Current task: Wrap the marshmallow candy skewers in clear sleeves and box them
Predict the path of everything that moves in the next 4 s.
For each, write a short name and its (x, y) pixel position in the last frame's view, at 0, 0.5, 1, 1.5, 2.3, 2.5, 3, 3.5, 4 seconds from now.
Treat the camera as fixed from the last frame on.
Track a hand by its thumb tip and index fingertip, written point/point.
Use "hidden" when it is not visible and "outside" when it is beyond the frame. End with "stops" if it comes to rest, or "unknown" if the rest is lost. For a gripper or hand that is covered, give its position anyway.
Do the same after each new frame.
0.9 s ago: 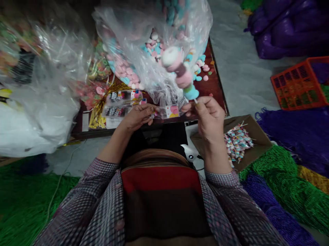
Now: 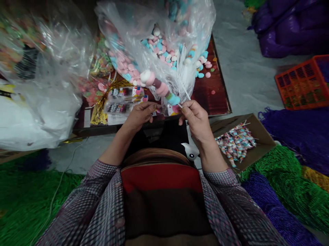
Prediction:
marshmallow candy skewer: (162, 90) (189, 106) (187, 111) (179, 116) (164, 102) (159, 102) (154, 102) (153, 98) (148, 106)
clear printed candy sleeve: (163, 109) (151, 107) (156, 112) (158, 112) (139, 75) (141, 74) (141, 82) (140, 83) (141, 96)
left hand: (158, 106)/(158, 107) (145, 104)/(147, 109) (150, 107)/(152, 110) (155, 108)/(155, 109) (145, 72)/(153, 70) (155, 82)/(159, 83) (154, 75)/(158, 83) (140, 83)/(155, 72) (152, 84)/(156, 91)
right hand: (184, 106)/(182, 111) (208, 114)/(206, 118) (212, 116)/(211, 121) (202, 120)/(201, 122) (178, 118)/(177, 118) (174, 118)/(171, 121) (168, 117)/(163, 121) (166, 115)/(162, 121) (162, 120)/(160, 123)

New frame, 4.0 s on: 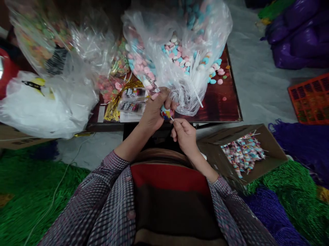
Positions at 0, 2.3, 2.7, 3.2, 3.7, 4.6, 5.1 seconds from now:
marshmallow candy skewer: (161, 106) (154, 89) (173, 105) (174, 101) (113, 86) (112, 88) (139, 86)
clear printed candy sleeve: (156, 96) (153, 84) (176, 99) (178, 97) (111, 80) (110, 83) (140, 81)
gold twist tie: hidden hidden hidden hidden hidden (135, 83) (140, 97)
left hand: (169, 85)/(171, 92) (168, 98)/(165, 109) (178, 118)/(171, 124) (170, 114)/(167, 122) (121, 95)/(127, 105) (119, 95)/(124, 104) (143, 98)/(143, 102)
right hand: (174, 120)/(170, 123) (163, 120)/(162, 126) (168, 101)/(165, 97) (169, 102)/(170, 96) (135, 83)/(135, 86) (134, 71)/(139, 76) (142, 89)/(144, 92)

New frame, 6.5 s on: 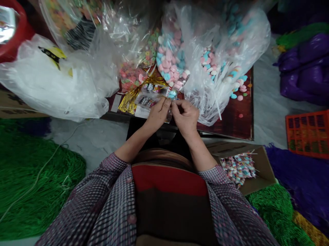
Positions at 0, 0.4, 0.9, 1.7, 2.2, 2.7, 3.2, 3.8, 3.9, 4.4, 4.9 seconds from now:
marshmallow candy skewer: (177, 86) (184, 90) (176, 82) (185, 89) (187, 90) (191, 96) (190, 94) (187, 92) (187, 91) (190, 93) (189, 95)
clear printed candy sleeve: (179, 83) (188, 86) (178, 78) (188, 85) (191, 87) (196, 92) (193, 91) (190, 89) (190, 89) (193, 90) (192, 92)
gold twist tie: (171, 100) (175, 104) (189, 100) (177, 103) (176, 104) (179, 108) (179, 107) (182, 104) (182, 104) (182, 105) (180, 106)
left hand: (171, 96)/(169, 107) (178, 95)/(174, 111) (176, 94)/(172, 103) (178, 100)/(173, 110) (177, 96)/(173, 111) (180, 100)/(173, 117) (181, 104)/(174, 110) (180, 102)/(177, 107) (181, 101)/(177, 108) (181, 103)/(178, 109) (179, 103)/(176, 107)
right hand: (173, 102)/(169, 106) (175, 101)/(176, 108) (188, 100)/(187, 108) (180, 104)/(179, 108) (179, 103)/(178, 109) (180, 108)/(178, 112) (184, 102)/(183, 112) (181, 107)/(182, 103) (180, 106)/(180, 104) (183, 106)/(182, 109) (183, 107)/(182, 108)

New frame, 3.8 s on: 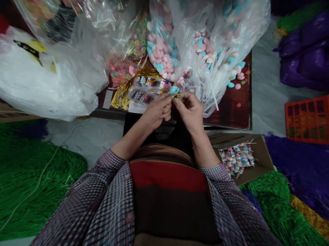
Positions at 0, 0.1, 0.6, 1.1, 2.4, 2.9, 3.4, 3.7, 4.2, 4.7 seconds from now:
marshmallow candy skewer: (180, 83) (181, 82) (183, 84) (182, 86) (176, 76) (175, 78) (181, 76) (182, 78) (182, 79) (189, 85)
clear printed candy sleeve: (183, 79) (183, 79) (187, 80) (186, 83) (178, 74) (177, 75) (183, 72) (184, 75) (184, 76) (192, 83)
gold twist tie: (176, 96) (176, 97) (176, 97) (174, 98) (169, 90) (169, 92) (172, 92) (173, 93) (174, 95) (176, 98)
left hand: (174, 94)/(171, 100) (175, 93)/(171, 100) (175, 96)/(172, 102) (173, 95)/(170, 100) (169, 89)/(166, 94) (170, 88)/(166, 95) (171, 93)/(170, 93) (171, 94)/(172, 93) (172, 91)/(174, 96) (175, 97)/(177, 99)
right hand: (175, 99)/(176, 95) (174, 99)/(175, 97) (176, 98)/(177, 102) (177, 99)/(177, 101) (170, 90)/(167, 92) (170, 93)/(168, 93) (173, 93)/(172, 95) (172, 93)/(176, 102) (182, 91)/(178, 98) (176, 95)/(180, 106)

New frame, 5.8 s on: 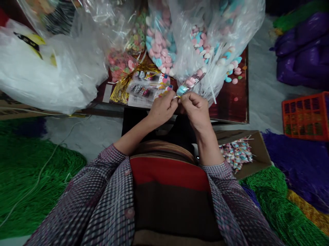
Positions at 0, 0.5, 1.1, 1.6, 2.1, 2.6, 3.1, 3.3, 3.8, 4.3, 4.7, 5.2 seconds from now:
marshmallow candy skewer: (190, 83) (192, 83) (188, 81) (189, 81) (189, 83) (185, 83) (185, 79) (193, 82) (188, 78) (173, 104) (177, 90) (185, 94)
clear printed candy sleeve: (193, 80) (196, 81) (191, 78) (192, 78) (192, 81) (188, 81) (188, 76) (197, 78) (184, 80) (170, 108) (175, 95) (180, 99)
gold twist tie: (178, 97) (179, 98) (178, 96) (178, 95) (178, 96) (176, 94) (177, 92) (179, 95) (205, 72) (186, 94) (189, 87) (199, 84)
right hand: (180, 95)/(180, 104) (182, 99)/(184, 108) (179, 95)/(180, 103) (179, 94)/(179, 102) (180, 95)/(179, 102) (178, 97)/(175, 95) (177, 93)/(176, 96) (177, 92)/(181, 100) (205, 74)/(194, 76) (189, 94)/(184, 98) (190, 93)/(185, 96) (202, 84)/(195, 88)

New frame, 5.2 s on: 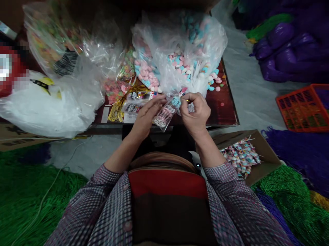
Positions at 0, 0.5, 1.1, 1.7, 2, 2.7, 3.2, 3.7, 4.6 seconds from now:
marshmallow candy skewer: (170, 109) (165, 107) (167, 102) (166, 109) (168, 112) (171, 110) (240, 137) hidden hidden
clear printed candy sleeve: (167, 113) (163, 107) (165, 101) (165, 106) (168, 108) (170, 106) (243, 135) hidden hidden
gold twist tie: (181, 99) (178, 103) (180, 110) (174, 120) (171, 125) hidden hidden hidden hidden
left hand: (161, 101)/(170, 101) (168, 111)/(169, 101) (158, 102)/(157, 96) (164, 97)/(163, 88) (163, 94)/(171, 93) (168, 96)/(173, 97) (184, 105)/(187, 100) (182, 104)/(184, 100) (150, 96)/(149, 97)
right hand: (183, 99)/(179, 102) (179, 101)/(176, 105) (178, 112)/(179, 111) (167, 115)/(164, 117) (171, 112)/(166, 120) (167, 117)/(166, 116) (234, 137)/(230, 140) (221, 135)/(218, 134) (176, 125)/(172, 122)

